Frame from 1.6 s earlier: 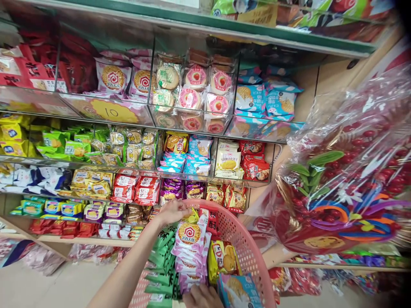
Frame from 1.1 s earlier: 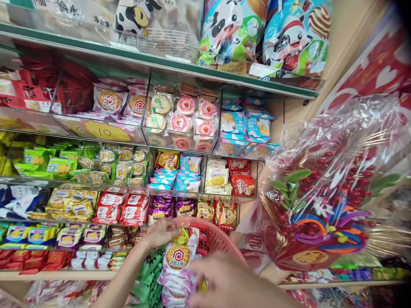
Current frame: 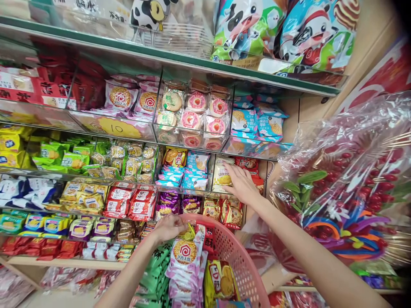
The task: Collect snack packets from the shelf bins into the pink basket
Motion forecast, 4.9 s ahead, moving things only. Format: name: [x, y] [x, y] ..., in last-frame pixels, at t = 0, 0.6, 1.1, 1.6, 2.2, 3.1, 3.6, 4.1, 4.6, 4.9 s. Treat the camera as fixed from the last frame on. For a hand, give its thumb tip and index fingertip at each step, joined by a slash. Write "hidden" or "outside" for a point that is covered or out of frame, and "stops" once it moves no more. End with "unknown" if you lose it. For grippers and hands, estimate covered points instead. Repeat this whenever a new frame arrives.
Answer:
pink plastic basket: [199, 272] [199, 274] [199, 279] [199, 284] outside outside outside stops
cream-yellow biscuit packets: [223, 175] [223, 175] [224, 176] [226, 178] [192, 305] outside outside outside outside outside
right hand: [226, 183]/[223, 163] [227, 180]/[225, 168] [226, 180]/[229, 176] [229, 180]/[232, 179] outside/[198, 306] outside outside outside outside outside

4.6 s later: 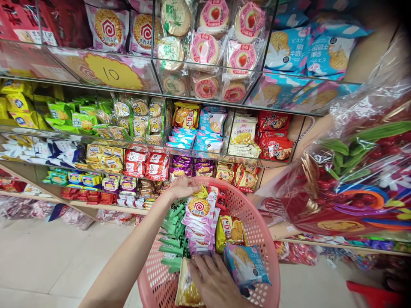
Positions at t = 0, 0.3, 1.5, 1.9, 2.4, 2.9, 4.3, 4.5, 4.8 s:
pink plastic basket: [209, 252] [209, 253] [209, 253] [210, 254] [210, 255] [210, 255] [210, 233] [211, 229] [210, 222]
cream-yellow biscuit packets: [191, 283] [190, 285] [191, 289] [190, 291] [190, 290] [189, 293] hidden hidden hidden
right hand: outside/[186, 262] [198, 297]/[184, 262] [197, 304]/[184, 259] [194, 305]/[183, 260] [199, 302]/[182, 261] outside/[184, 263] unknown

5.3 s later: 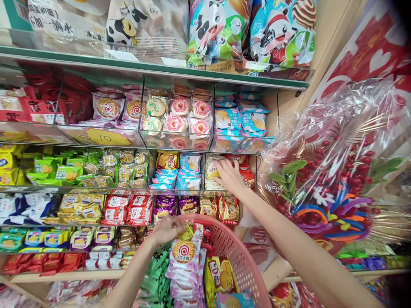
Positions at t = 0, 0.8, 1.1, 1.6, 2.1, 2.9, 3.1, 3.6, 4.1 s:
pink plastic basket: [199, 276] [200, 286] outside outside outside outside outside outside [199, 275]
cream-yellow biscuit packets: [214, 170] [217, 177] [222, 194] outside outside outside outside outside hidden
right hand: [215, 175]/[214, 161] [221, 178]/[222, 176] [224, 202]/[226, 197] outside outside outside outside outside [208, 197]/[204, 194]

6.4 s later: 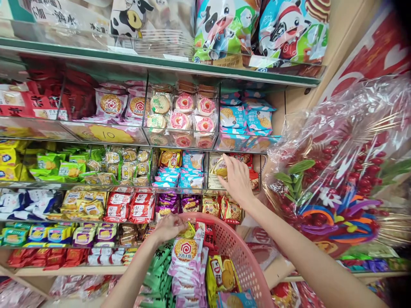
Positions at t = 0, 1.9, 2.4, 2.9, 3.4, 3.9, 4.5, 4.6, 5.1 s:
pink plastic basket: [201, 272] hidden [202, 274] [201, 269] [201, 261] stops

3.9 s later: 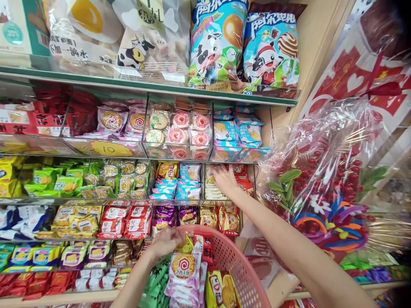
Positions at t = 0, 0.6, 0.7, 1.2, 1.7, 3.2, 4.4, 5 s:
pink plastic basket: [200, 280] [200, 283] [200, 283] [200, 282] [200, 280] [201, 283] [201, 285] [201, 297]
cream-yellow biscuit packets: [211, 173] [211, 173] [211, 173] [214, 174] [214, 173] [213, 174] [215, 175] [227, 199]
right hand: [216, 176]/[211, 164] [221, 175]/[215, 167] [221, 174]/[216, 168] [220, 176]/[216, 168] [219, 174]/[217, 169] [219, 174]/[218, 171] [218, 178]/[218, 177] [230, 203]/[233, 199]

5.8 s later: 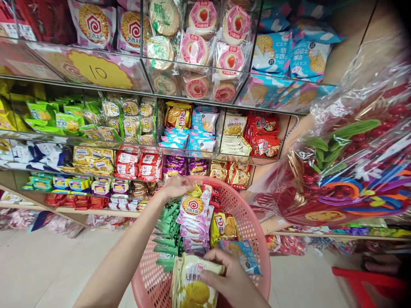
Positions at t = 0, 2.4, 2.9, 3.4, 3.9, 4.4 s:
pink plastic basket: [201, 252] [205, 215] [204, 220] [204, 217] [204, 213] [204, 214]

